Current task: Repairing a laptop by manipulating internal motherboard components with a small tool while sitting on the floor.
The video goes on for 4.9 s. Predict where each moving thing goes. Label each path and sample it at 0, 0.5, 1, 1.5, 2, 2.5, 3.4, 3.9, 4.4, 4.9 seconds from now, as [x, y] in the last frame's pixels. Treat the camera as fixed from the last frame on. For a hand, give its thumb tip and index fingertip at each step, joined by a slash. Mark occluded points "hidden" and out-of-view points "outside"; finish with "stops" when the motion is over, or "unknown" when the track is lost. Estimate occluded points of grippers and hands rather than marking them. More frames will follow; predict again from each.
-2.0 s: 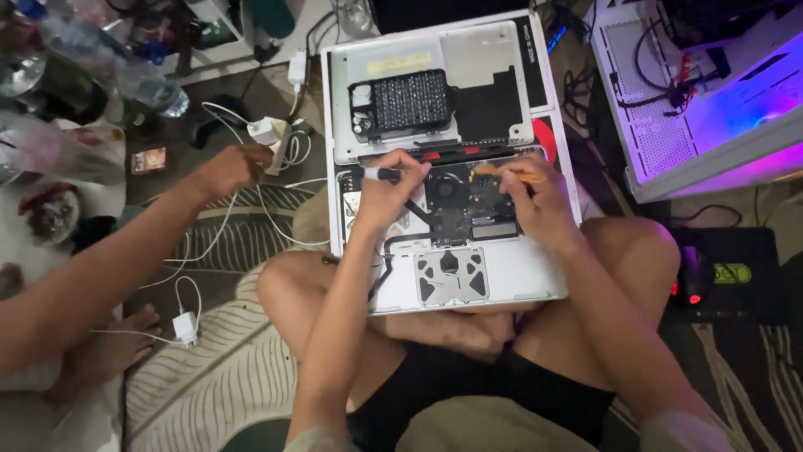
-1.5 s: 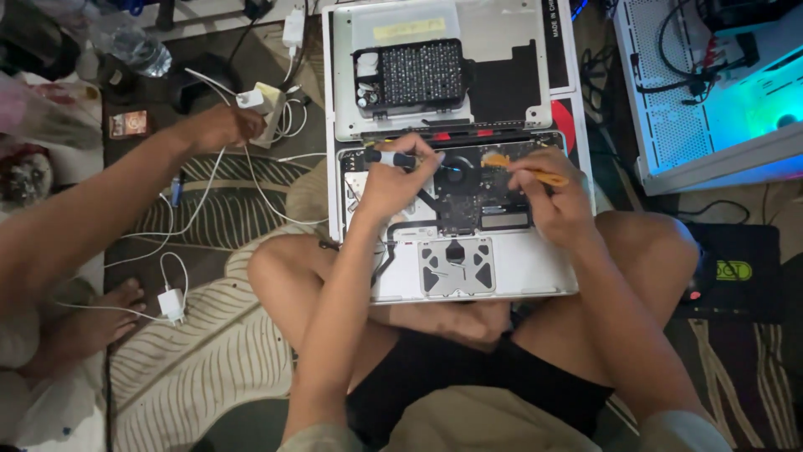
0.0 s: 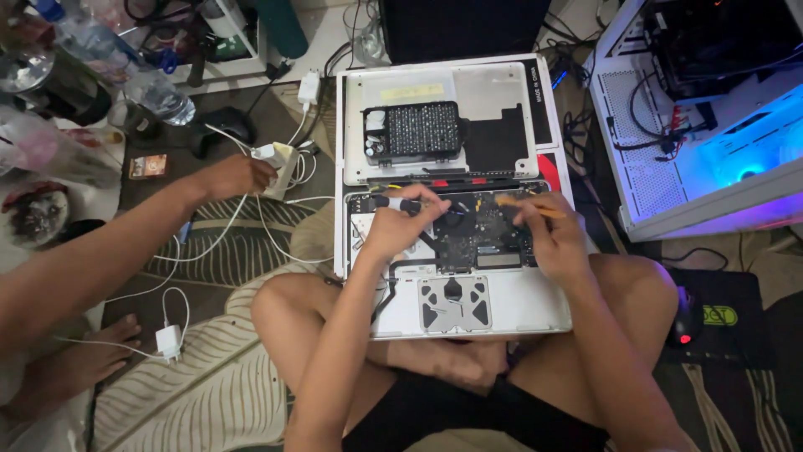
small orange cleaning brush: [529, 207] [550, 203] [566, 200] [569, 197] [568, 199] [567, 201] [586, 207] [566, 230] [573, 231] [591, 214]
right hand: [529, 204]/[517, 214] [544, 198]/[538, 212] [570, 190]/[556, 205] [573, 190]/[563, 205] [577, 191]/[563, 205] [567, 196]/[558, 210] [576, 199]/[567, 221] [562, 217]/[557, 238] [570, 211]/[567, 235] [584, 204]/[576, 218]

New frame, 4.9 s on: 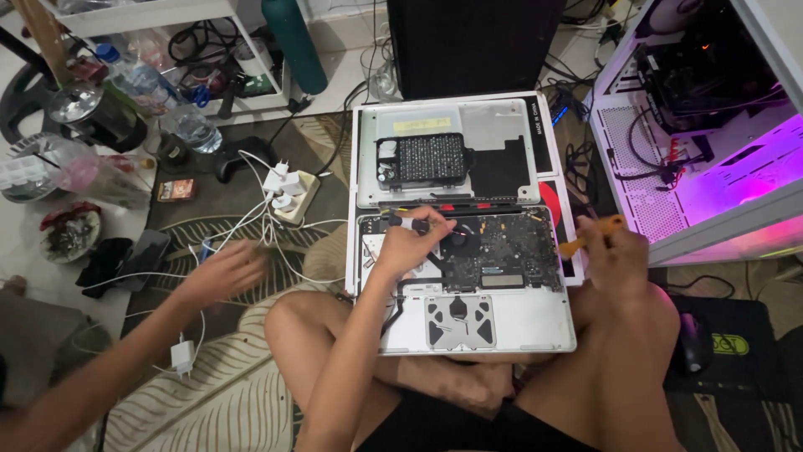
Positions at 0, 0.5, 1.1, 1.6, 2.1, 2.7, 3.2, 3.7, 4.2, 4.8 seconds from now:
small orange cleaning brush: [590, 236] [566, 253] [559, 249] [544, 262] [548, 242] [531, 258] [533, 250] [543, 239] [545, 236] [522, 251]
right hand: [583, 226]/[576, 240] [561, 240]/[558, 255] [556, 242]/[551, 251] [546, 248]/[540, 262] [548, 235]/[541, 247] [519, 248]/[518, 259] [522, 247]/[520, 265] [531, 237]/[528, 249] [536, 240]/[529, 245] [519, 254]/[514, 259]

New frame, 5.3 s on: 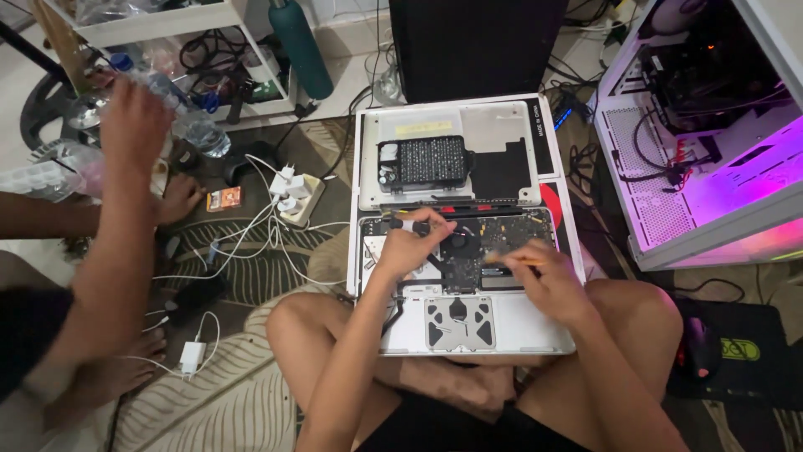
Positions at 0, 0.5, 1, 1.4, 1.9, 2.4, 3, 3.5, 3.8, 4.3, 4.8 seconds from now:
small orange cleaning brush: [516, 261] [517, 258] [521, 251] [520, 265] [516, 261] [524, 244] stops
right hand: [510, 262]/[504, 267] [512, 262]/[504, 265] [513, 258]/[509, 264] [511, 259]/[503, 269] [513, 251]/[503, 265] [534, 232]/[513, 246] [528, 233]/[511, 248] stops

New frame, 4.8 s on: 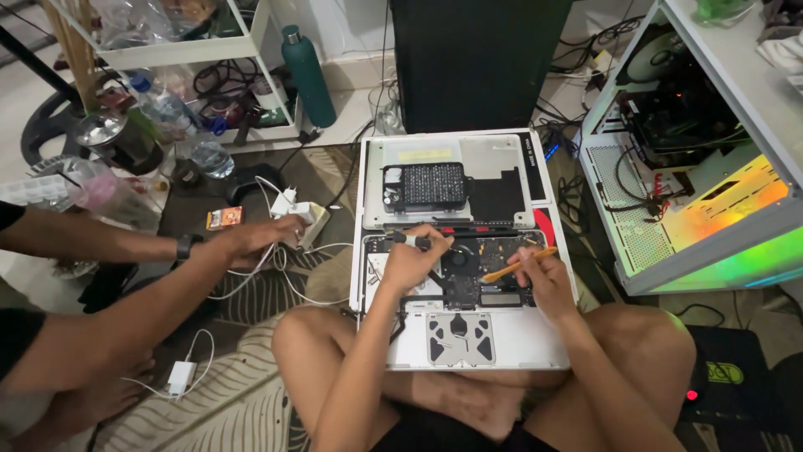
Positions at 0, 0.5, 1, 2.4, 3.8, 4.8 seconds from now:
small orange cleaning brush: [518, 265] [512, 261] [496, 259] [506, 257] [495, 279] [476, 276]
right hand: [524, 252]/[509, 267] [516, 250]/[512, 262] [492, 263]/[491, 262] [510, 268]/[496, 260] [510, 276]/[489, 281] [497, 282]/[467, 286]

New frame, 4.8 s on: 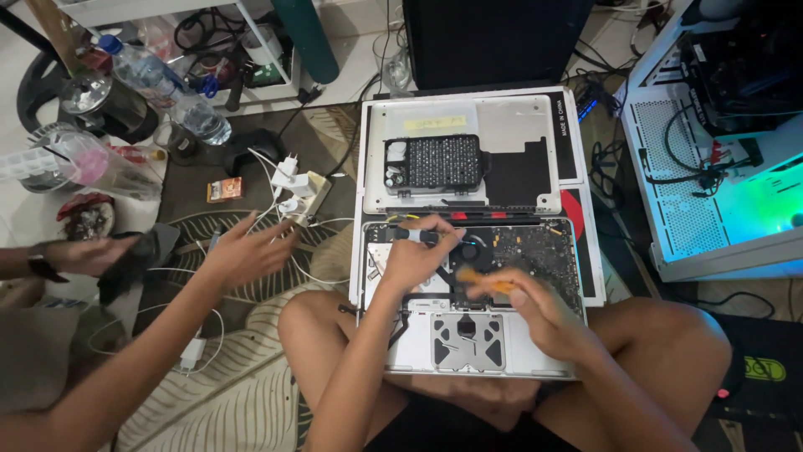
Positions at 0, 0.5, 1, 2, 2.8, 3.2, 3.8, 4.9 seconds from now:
small orange cleaning brush: [489, 281] [486, 288] [487, 289] [523, 286] [534, 262] [534, 268] [535, 272] [539, 262]
right hand: [513, 292]/[479, 290] [511, 299]/[475, 298] [514, 301]/[478, 300] [547, 273]/[514, 286] [562, 261]/[527, 274] [565, 258]/[529, 272] [560, 257]/[528, 265] [553, 254]/[525, 260]

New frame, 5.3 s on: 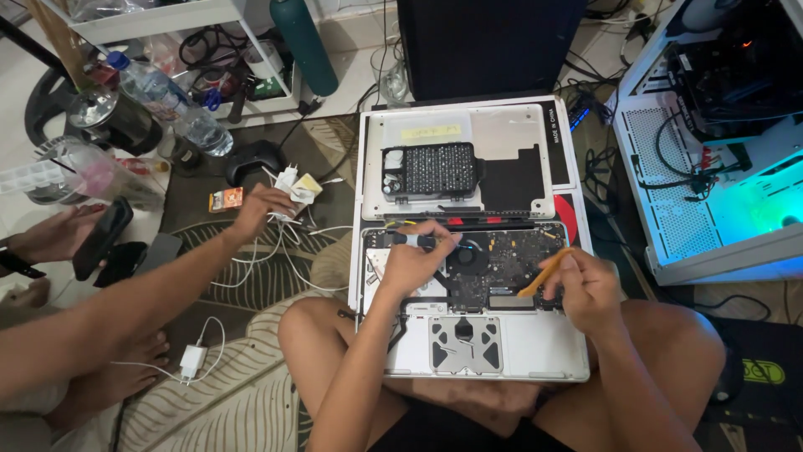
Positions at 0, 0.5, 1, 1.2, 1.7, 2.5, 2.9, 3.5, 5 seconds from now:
small orange cleaning brush: [543, 274] [542, 270] [536, 268] [547, 267] [568, 279] [579, 262] [578, 261] [563, 270] [559, 256]
right hand: [567, 258]/[540, 272] [562, 262]/[544, 262] [559, 257]/[547, 259] [576, 253]/[561, 257] [603, 252]/[601, 240] [599, 280]/[597, 290] [600, 296]/[597, 300] [567, 280]/[568, 286] [553, 263]/[547, 256]

